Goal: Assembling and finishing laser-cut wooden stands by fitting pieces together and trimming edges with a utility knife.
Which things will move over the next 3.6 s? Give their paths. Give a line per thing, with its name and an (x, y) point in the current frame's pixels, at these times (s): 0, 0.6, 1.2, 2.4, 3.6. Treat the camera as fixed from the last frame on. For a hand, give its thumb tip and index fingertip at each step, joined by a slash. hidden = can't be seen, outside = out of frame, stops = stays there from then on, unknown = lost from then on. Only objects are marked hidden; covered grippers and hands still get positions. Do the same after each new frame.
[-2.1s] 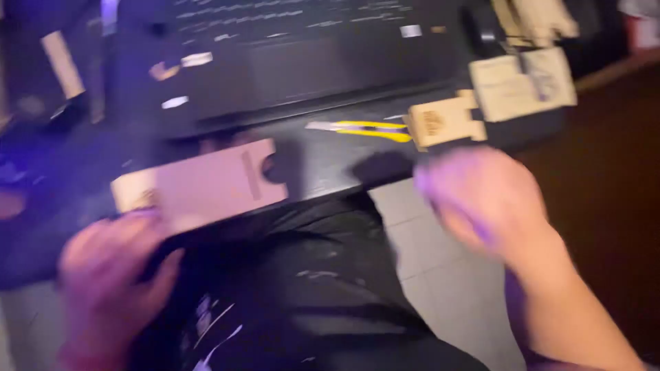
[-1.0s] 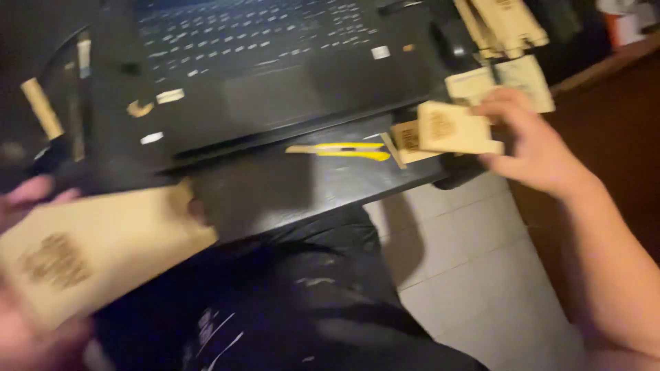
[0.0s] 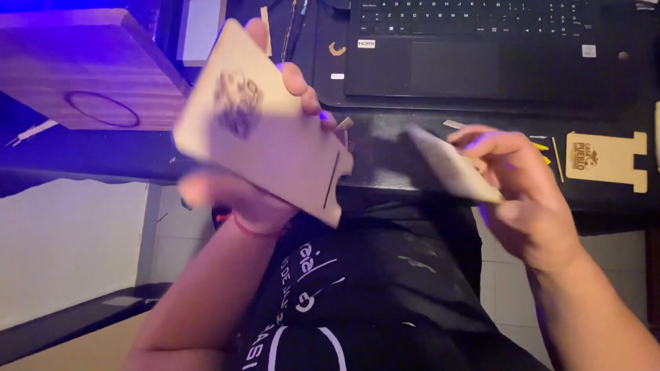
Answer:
long slotted wooden panel: (270, 134) (289, 102) (318, 105) (357, 202) (377, 203)
small notched wooden piece with logo: (452, 167) (435, 170) (433, 161) (467, 165) (462, 164)
left hand: (205, 150)/(256, 35) (271, 116)/(265, 87) (320, 131)/(309, 95) (340, 265)/(374, 134) (380, 231)/(397, 141)
right hand: (497, 210)/(468, 157) (455, 212)/(469, 159) (451, 204)/(467, 155) (461, 198)/(485, 138) (458, 196)/(477, 144)

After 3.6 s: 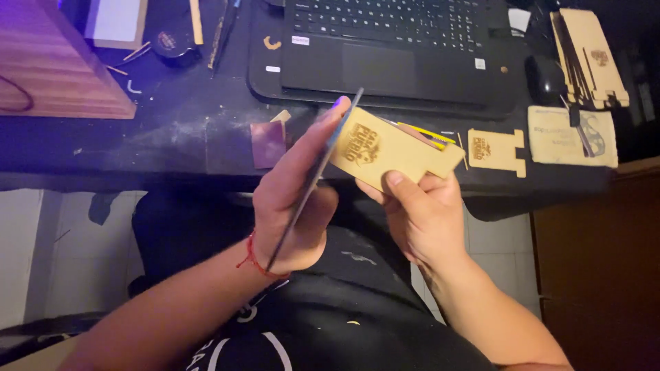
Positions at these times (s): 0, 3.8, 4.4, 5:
long slotted wooden panel: (320, 173) hidden hidden (265, 156)
small notched wooden piece with logo: (392, 155) (504, 150) stops
small notched wooden piece with logo: hidden outside (571, 111) (418, 112)
right hand: (390, 175)/(403, 131) outside (573, 117)/(555, 116) (433, 130)/(481, 86)

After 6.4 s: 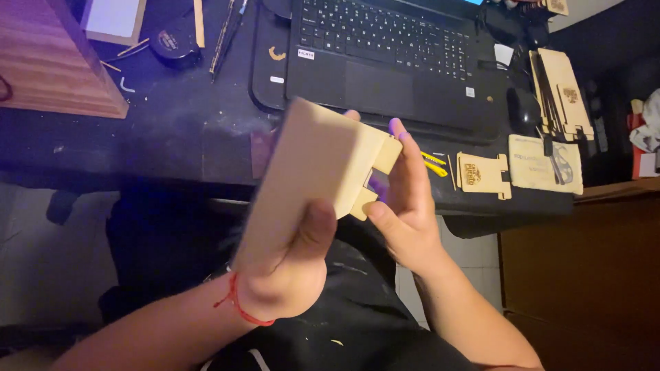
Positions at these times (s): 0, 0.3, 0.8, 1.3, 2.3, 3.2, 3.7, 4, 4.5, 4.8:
long slotted wooden panel: (309, 180) (332, 154) (339, 131) (345, 147) (355, 167) (349, 170) (355, 171) (361, 176) (381, 181) (527, 127)
small notched wooden piece with logo: (375, 177) (382, 180) (400, 181) (408, 194) (422, 205) (418, 218) (427, 210) (430, 212) (434, 215) (422, 214)
left hand: (328, 203)/(307, 128) (349, 183)/(361, 118) (335, 138)/(354, 102) (346, 163)/(368, 114) (372, 207)/(374, 149) (361, 205)/(346, 151) (366, 211)/(348, 159) (379, 218)/(376, 159) (403, 232)/(418, 182) (419, 259)/(406, 153)
right hand: (373, 206)/(398, 129) (379, 209)/(406, 144) (398, 210)/(428, 148) (377, 240)/(459, 158) (385, 244)/(495, 163) (375, 248)/(458, 190) (388, 252)/(496, 179) (391, 251)/(503, 181) (396, 253)/(499, 187) (502, 232)/(447, 157)

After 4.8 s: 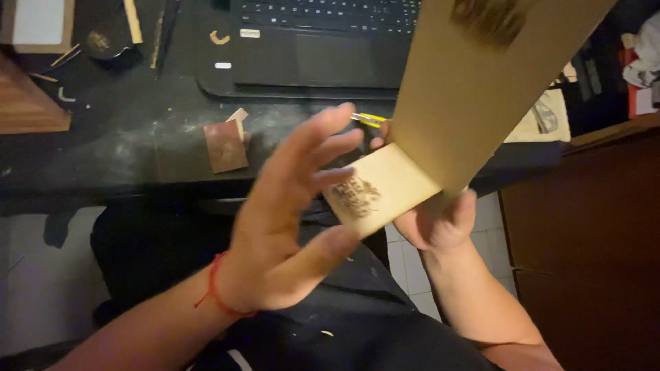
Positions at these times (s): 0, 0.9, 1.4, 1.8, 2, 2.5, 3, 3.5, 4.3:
long slotted wooden panel: (474, 77) (498, 67) (483, 68) (504, 77) (474, 107) (372, 122) (376, 131) (384, 128) (352, 135)
small notched wooden piece with logo: (382, 188) (398, 194) (411, 197) (390, 181) (369, 166) (353, 149) stops
left hand: (354, 236)/(331, 124) (380, 263)/(371, 171) (376, 235)/(387, 198) (372, 248)/(361, 162) (357, 204)/(356, 152) (333, 175)/(341, 127) (336, 176)/(336, 130) (336, 173)/(335, 129) (331, 167)/(336, 123)
right hand: (459, 195)/(404, 124) (478, 179)/(384, 127) (479, 162)/(390, 123) (465, 182)/(402, 119) (394, 197)/(396, 122) (362, 187)/(367, 116) (357, 180)/(362, 102) (355, 178)/(367, 104) (370, 186)/(394, 109)

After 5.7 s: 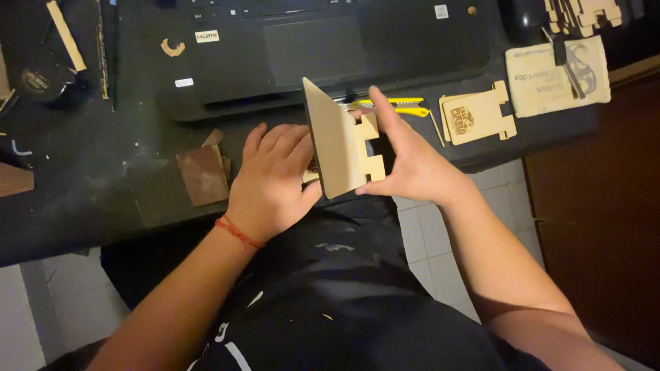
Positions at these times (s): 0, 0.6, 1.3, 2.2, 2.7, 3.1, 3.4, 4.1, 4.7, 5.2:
long slotted wooden panel: (336, 141) (352, 144) (354, 136) (367, 125) (374, 120) (360, 135) (358, 133) (359, 128) (370, 131) (363, 130)
small notched wooden piece with logo: (356, 155) (338, 154) (338, 155) (343, 154) (346, 154) (336, 155) (336, 153) (335, 164) (345, 154) (345, 152)
left hand: (323, 176)/(319, 141) (338, 184)/(323, 136) (336, 191)/(339, 152) (337, 186)/(338, 161) (333, 183)/(332, 162) (323, 172)/(327, 164) (322, 174)/(326, 165) (326, 170)/(327, 161) (325, 175)/(327, 167) (320, 173)/(324, 161)
right hand: (354, 194)/(373, 86) (363, 194)/(378, 95) (388, 190)/(394, 101) (414, 206)/(352, 140) (437, 196)/(361, 134) (439, 216)/(373, 124) (428, 167)/(415, 95) (361, 233)/(326, 145) (358, 205)/(345, 150) (414, 196)/(421, 89)

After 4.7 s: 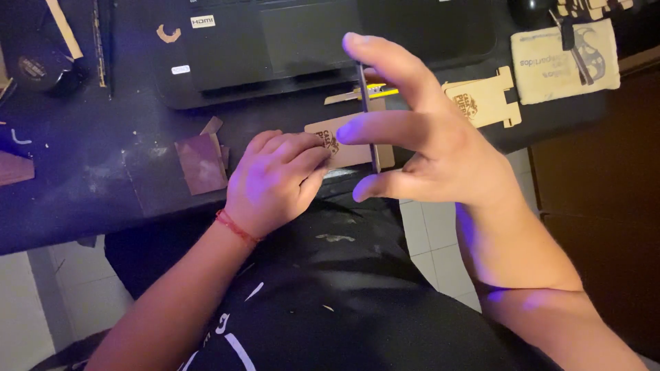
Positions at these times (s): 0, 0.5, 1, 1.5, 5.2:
long slotted wooden panel: (369, 115) (362, 115) (356, 108) (378, 180) hidden
small notched wooden piece with logo: (345, 142) (345, 140) (352, 142) (392, 161) hidden
left hand: (325, 164)/(327, 156) (320, 161)/(324, 149) (374, 191)/(342, 80) (392, 220)/(374, 106) (223, 145)/(223, 148)
right hand: (357, 192)/(343, 136) (414, 182)/(422, 71) (376, 177)/(373, 94) (405, 206)/(410, 110) outside

